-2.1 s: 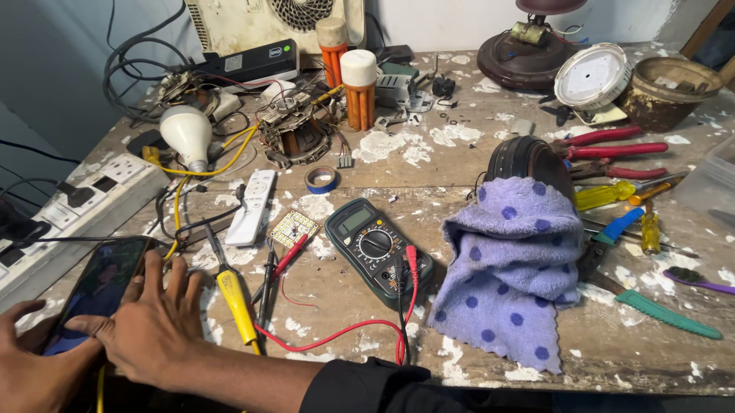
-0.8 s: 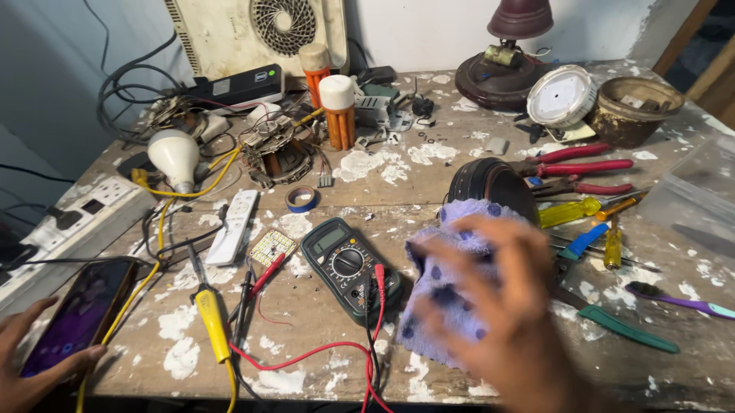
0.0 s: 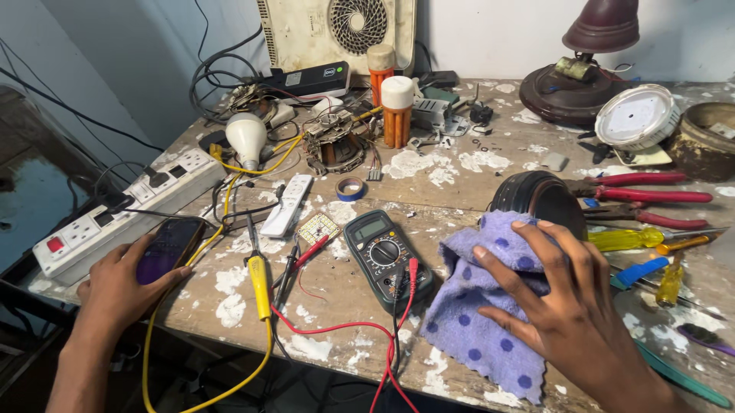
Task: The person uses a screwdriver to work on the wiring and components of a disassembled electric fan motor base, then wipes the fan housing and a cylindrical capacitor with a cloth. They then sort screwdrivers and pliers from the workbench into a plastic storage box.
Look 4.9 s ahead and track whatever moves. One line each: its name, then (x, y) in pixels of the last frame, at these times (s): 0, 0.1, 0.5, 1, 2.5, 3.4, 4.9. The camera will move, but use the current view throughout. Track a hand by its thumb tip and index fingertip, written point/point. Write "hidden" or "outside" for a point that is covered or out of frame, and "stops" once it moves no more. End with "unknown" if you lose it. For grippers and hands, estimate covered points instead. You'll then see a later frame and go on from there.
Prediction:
purple polka-dot cloth: (488, 298) (484, 299) (482, 297) (502, 295) (570, 170) (584, 202) (577, 235)
black round fan motor with capacitor: (540, 206) (540, 206) (540, 206) (540, 206) (544, 234) (538, 230) (498, 204)
left hand: (197, 272)/(155, 228) (193, 273)/(154, 230) (190, 273)/(161, 246) (304, 258)/(295, 208) (520, 204)/(511, 172) (567, 217)/(516, 175) (489, 175)/(481, 182)
right hand: (483, 316)/(479, 256) (482, 313)/(480, 254) (481, 309)/(481, 248) (518, 299)/(517, 241) (566, 182)/(566, 162) (593, 186)/(583, 186) (532, 272)/(493, 257)

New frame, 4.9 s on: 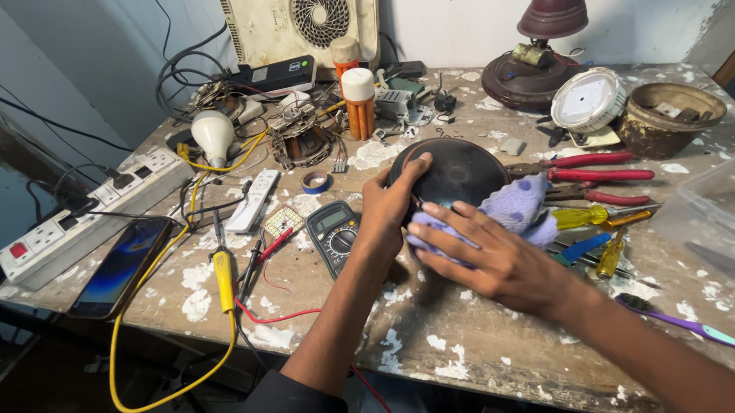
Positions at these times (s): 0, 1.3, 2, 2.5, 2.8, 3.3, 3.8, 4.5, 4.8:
purple polka-dot cloth: (505, 215) (453, 157) (480, 220) (492, 182) (490, 169) (472, 202) (463, 209) (534, 226) (542, 236)
black round fan motor with capacitor: (450, 189) (441, 213) (443, 185) (443, 193) (447, 193) (431, 186) (439, 182) (448, 187) (450, 195)
left hand: (424, 161)/(423, 169) (434, 169)/(427, 168) (413, 154)/(416, 163) (416, 160)/(420, 166) (417, 161)/(420, 167) (409, 158)/(416, 167) (410, 156)/(416, 166) (410, 155)/(415, 168) (415, 161)/(419, 172)
right hand: (462, 250)/(422, 238) (444, 173)/(439, 147) (442, 258)/(413, 247) (498, 157)/(485, 142) (482, 133)/(468, 140) (482, 185)/(488, 162) (446, 239)/(485, 180) (498, 251)/(494, 243) (542, 204)/(522, 186)

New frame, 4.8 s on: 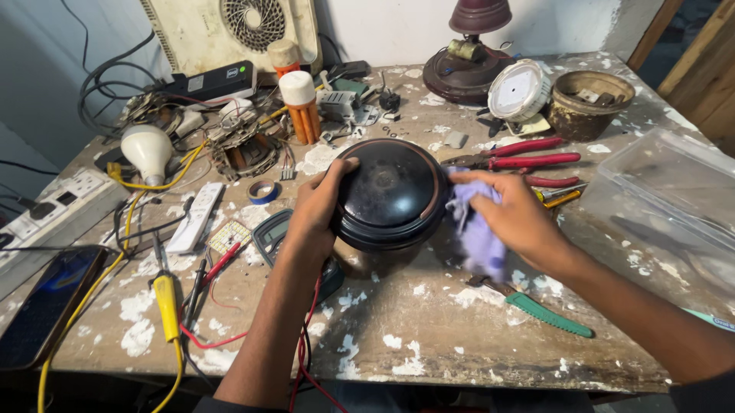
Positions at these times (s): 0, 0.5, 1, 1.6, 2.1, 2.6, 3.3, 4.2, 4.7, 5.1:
purple polka-dot cloth: (477, 227) (480, 219) (490, 233) (492, 236) (497, 217) (488, 189) (496, 216) (485, 240) (484, 245) (482, 249)
black round fan motor with capacitor: (388, 195) (394, 205) (416, 222) (419, 208) (434, 187) (450, 241) (447, 259) (444, 265) (438, 257) (440, 258)
left hand: (348, 164)/(357, 174) (356, 177)/(361, 178) (402, 191)/(391, 183) (429, 190)/(399, 160) (444, 213)/(428, 156) (470, 276)/(488, 233) (448, 309)/(487, 272) (420, 260)/(402, 222) (424, 257)/(412, 211) (423, 256)/(413, 208)
right hand: (473, 196)/(454, 180) (468, 172)/(449, 165) (465, 200)/(451, 176) (462, 214)/(450, 162) (479, 202)/(461, 151) (500, 192)/(465, 171) (491, 227)/(466, 196) (450, 261)/(458, 214) (482, 253)/(450, 227) (478, 257)/(455, 232)

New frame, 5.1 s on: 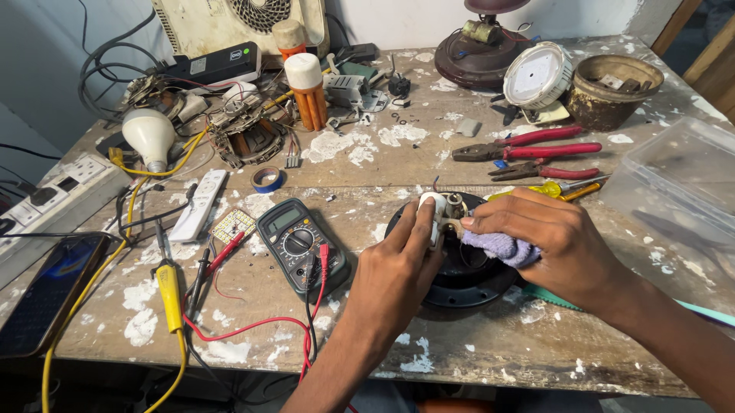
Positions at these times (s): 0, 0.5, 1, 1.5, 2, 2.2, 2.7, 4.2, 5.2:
purple polka-dot cloth: (502, 245) (519, 227) (511, 248) (479, 293) (503, 245) (494, 252) (498, 295) (511, 98) (252, 149)
black round fan motor with capacitor: (456, 255) (457, 256) (456, 255) (434, 254) (444, 257) (445, 258) (445, 255) (442, 262) (442, 262)
left hand: (437, 252)/(427, 200) (442, 254)/(428, 194) (463, 249)/(430, 169) (422, 226)/(415, 169) (468, 292)/(410, 194) (482, 301)/(412, 190) (462, 315)/(406, 190) (570, 40)/(581, 27) (225, 154)/(219, 136)
right hand: (496, 254)/(473, 227) (506, 235)/(488, 198) (530, 283)/(499, 219) (522, 351)/(475, 302) (533, 253)/(505, 207) (533, 272)/(508, 226) (526, 362)/(501, 312) (583, 163)/(590, 119) (431, 163)/(421, 145)

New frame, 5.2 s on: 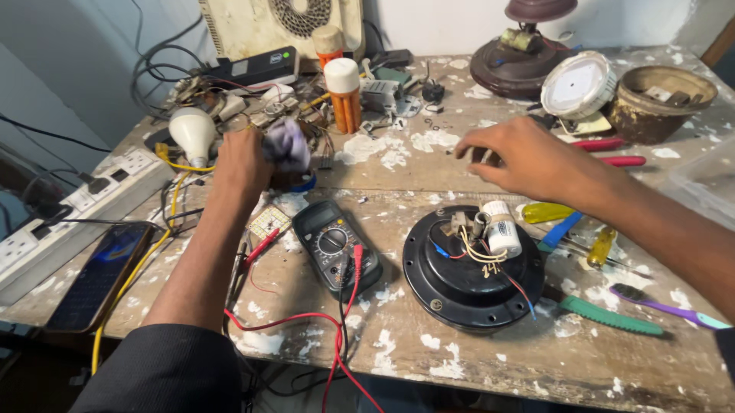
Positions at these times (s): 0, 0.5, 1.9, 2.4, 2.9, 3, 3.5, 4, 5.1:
purple polka-dot cloth: (287, 149) (300, 169) stops
black round fan motor with capacitor: (473, 266) (473, 266) (446, 254) (446, 223) stops
clear plastic storage box: (703, 184) (703, 184) outside stops
small yellow screwdriver: (602, 244) (602, 244) (602, 244) (602, 244) (694, 237) (716, 235) outside outside outside
large yellow screwdriver: (548, 212) (548, 212) (548, 212) (548, 212) (548, 212) (548, 212) (548, 212) hidden (566, 210)
left hand: (272, 154)/(267, 136) (524, 281)/(523, 180) (508, 201)/(512, 196) (529, 172)/(531, 157) (654, 250)/(675, 218) (682, 243)/(708, 197) outside outside (571, 204)/(576, 187)
right hand: (472, 170)/(463, 152) (617, 242)/(593, 218) outside outside (687, 250)/(679, 243) (727, 241)/(714, 220) outside outside (602, 198)/(602, 198)

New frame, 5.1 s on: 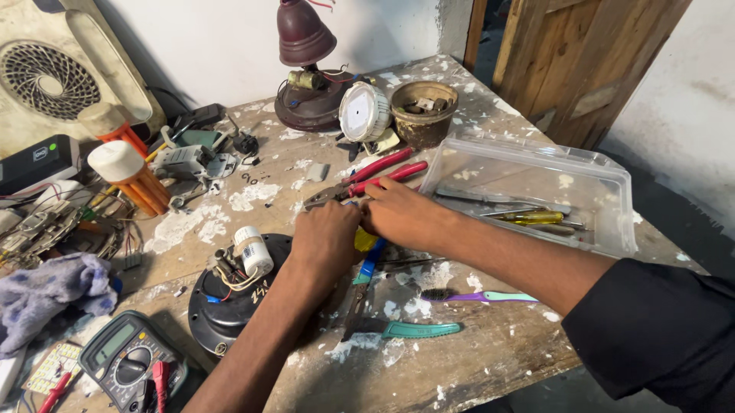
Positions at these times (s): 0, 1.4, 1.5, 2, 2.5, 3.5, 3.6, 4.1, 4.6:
large yellow screwdriver: (365, 239) (556, 206) (553, 217) (545, 234) (545, 234) (545, 234) (545, 234) (545, 234) (552, 229)
red-handled needle-nose pliers: hidden hidden hidden hidden hidden (418, 167) (457, 165) (599, 164) (594, 154)
left hand: (352, 240)/(352, 224) (483, 197)/(489, 189) (479, 204)/(484, 196) (433, 154)/(432, 152) (357, 203)/(354, 194) (374, 140)/(378, 150) (406, 144)/(408, 148) (512, 210)/(524, 180) (522, 219)/(541, 205)
right hand: (376, 226)/(379, 224) (590, 221)/(584, 190) (590, 230)/(584, 204) (553, 188)/(545, 176) (397, 190)/(398, 182) (441, 163)/(429, 180) (479, 160)/(467, 180) (613, 196)/(602, 145) (610, 186)/(607, 134)

